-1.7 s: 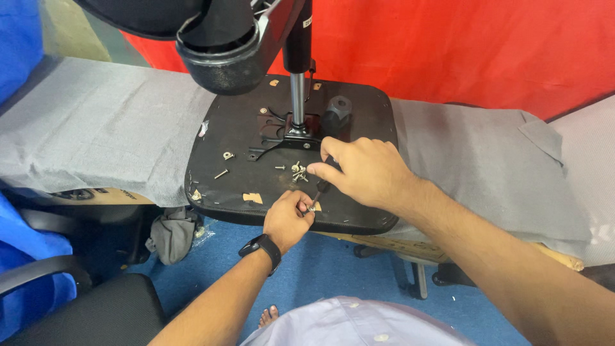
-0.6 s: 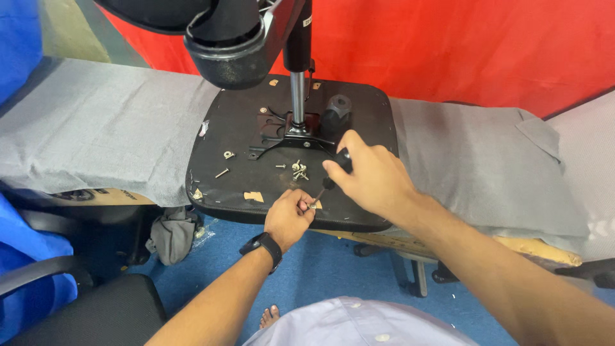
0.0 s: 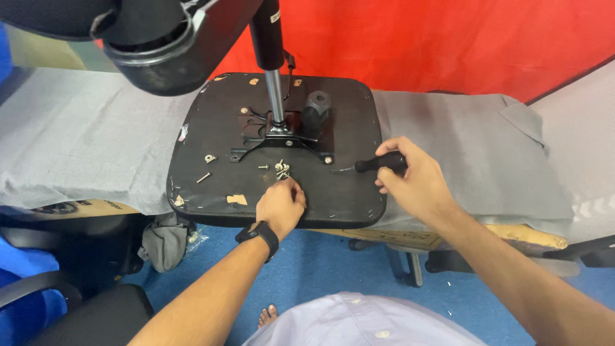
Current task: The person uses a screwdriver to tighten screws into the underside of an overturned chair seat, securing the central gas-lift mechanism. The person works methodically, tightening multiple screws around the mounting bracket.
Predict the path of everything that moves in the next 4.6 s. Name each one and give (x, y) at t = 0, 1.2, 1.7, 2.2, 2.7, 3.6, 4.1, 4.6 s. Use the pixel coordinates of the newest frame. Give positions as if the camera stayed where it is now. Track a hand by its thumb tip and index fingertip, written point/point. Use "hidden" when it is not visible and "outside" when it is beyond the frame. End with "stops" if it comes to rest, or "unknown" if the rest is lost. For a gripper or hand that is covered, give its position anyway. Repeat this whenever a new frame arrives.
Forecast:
black-handled screwdriver: (373, 164) (368, 145) (365, 145) (327, 147) (286, 153) (268, 148) (244, 143) (239, 140)
silver screw with washer: hidden hidden (274, 161) (247, 171) (252, 173) (255, 171) stops
left hand: (300, 192)/(298, 194) (279, 173)/(286, 159) (274, 160)/(276, 158) (243, 169)/(245, 169) (248, 171)/(251, 172) (251, 168)/(255, 171) (254, 165)/(250, 168) (255, 166)/(256, 164)
right hand: (382, 171)/(380, 154) (372, 148)/(374, 130) (369, 148)/(372, 131) (331, 148)/(334, 129) (288, 147)/(295, 130) (271, 146)/(281, 132) (245, 143)/(248, 125) (242, 143)/(242, 127)

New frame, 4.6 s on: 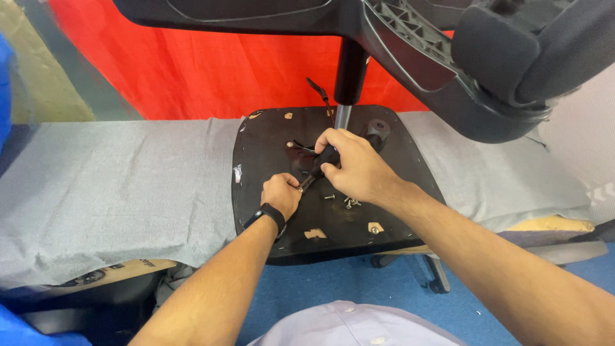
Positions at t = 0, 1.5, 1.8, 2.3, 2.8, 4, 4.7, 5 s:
left hand: (298, 189)/(298, 186) (299, 192)/(299, 188) (299, 192)/(299, 187) (294, 194)/(298, 186) (294, 199)/(291, 182) (299, 205)/(296, 185) (304, 207)/(296, 188) (303, 208)/(297, 194)
right hand: (325, 167)/(322, 151) (308, 163)/(311, 144) (314, 156)/(321, 143) (323, 147)/(330, 135) (319, 139)/(331, 138) (316, 144)/(321, 130) (315, 144)/(321, 140) (315, 143)/(319, 131)

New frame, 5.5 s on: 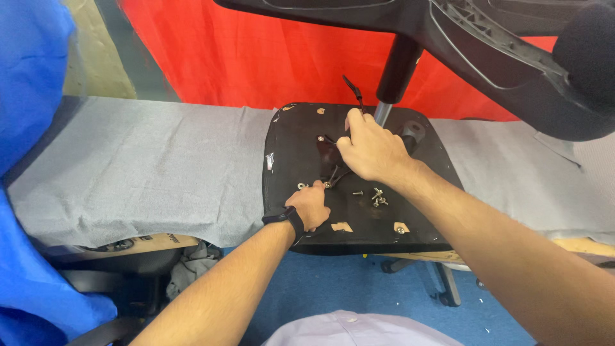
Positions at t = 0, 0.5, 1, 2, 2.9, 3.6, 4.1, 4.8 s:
right hand: (345, 139)/(350, 127) (352, 138)/(356, 124) (348, 137)/(354, 126) (333, 130)/(345, 124) (333, 146)/(332, 134) (332, 139)/(349, 127) (324, 141)/(335, 125) (333, 141)/(337, 129)

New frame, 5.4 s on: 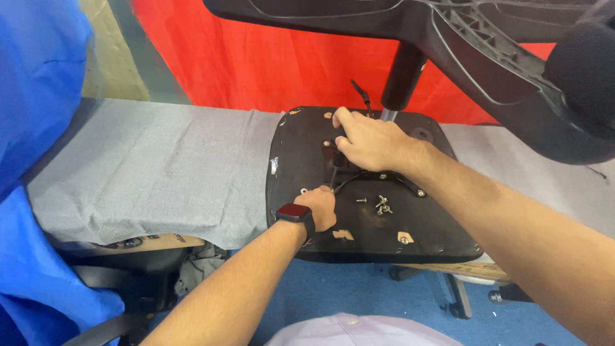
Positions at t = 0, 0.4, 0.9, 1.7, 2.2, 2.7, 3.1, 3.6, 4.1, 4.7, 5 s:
right hand: (339, 139)/(341, 123) (332, 141)/(345, 127) (326, 142)/(330, 126) (334, 134)/(360, 122) (334, 147)/(340, 135) (333, 140)/(347, 133) (329, 146)/(337, 140) (336, 145)/(344, 138) (344, 145)/(350, 133) (327, 145)/(349, 135) (335, 136)/(340, 127)

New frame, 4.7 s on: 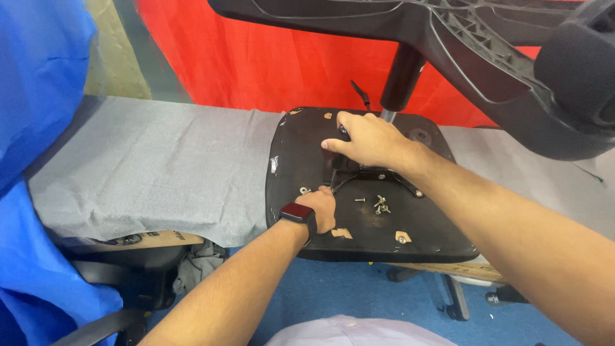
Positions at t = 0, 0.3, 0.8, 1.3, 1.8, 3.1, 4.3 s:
left hand: (324, 214)/(320, 197) (325, 215)/(318, 192) (325, 214)/(319, 197) (325, 214)/(319, 199) (326, 216)/(320, 185) (328, 216)/(317, 192) (337, 227)/(320, 185)
right hand: (326, 146)/(347, 137) (334, 137)/(339, 129) (336, 137)/(336, 138) (338, 150)/(340, 136) stops

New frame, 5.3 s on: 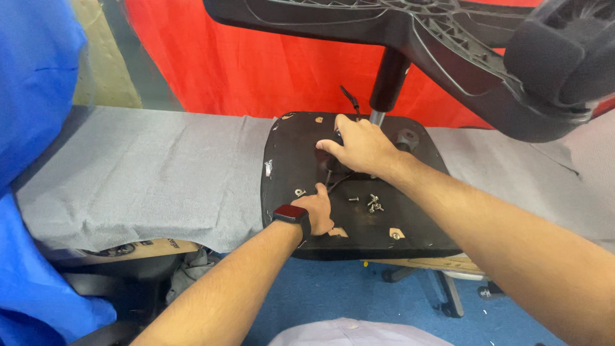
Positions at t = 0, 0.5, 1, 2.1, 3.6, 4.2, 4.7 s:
left hand: (328, 224)/(315, 184) (326, 224)/(315, 186) (326, 223)/(316, 188) (321, 221)/(315, 190) (314, 219)/(309, 189) stops
right hand: (321, 145)/(341, 133) (336, 164)/(335, 153) (334, 158)/(334, 146) (332, 159)/(334, 141) (332, 138)/(336, 127) (336, 145)/(337, 140) (338, 146)/(345, 140)

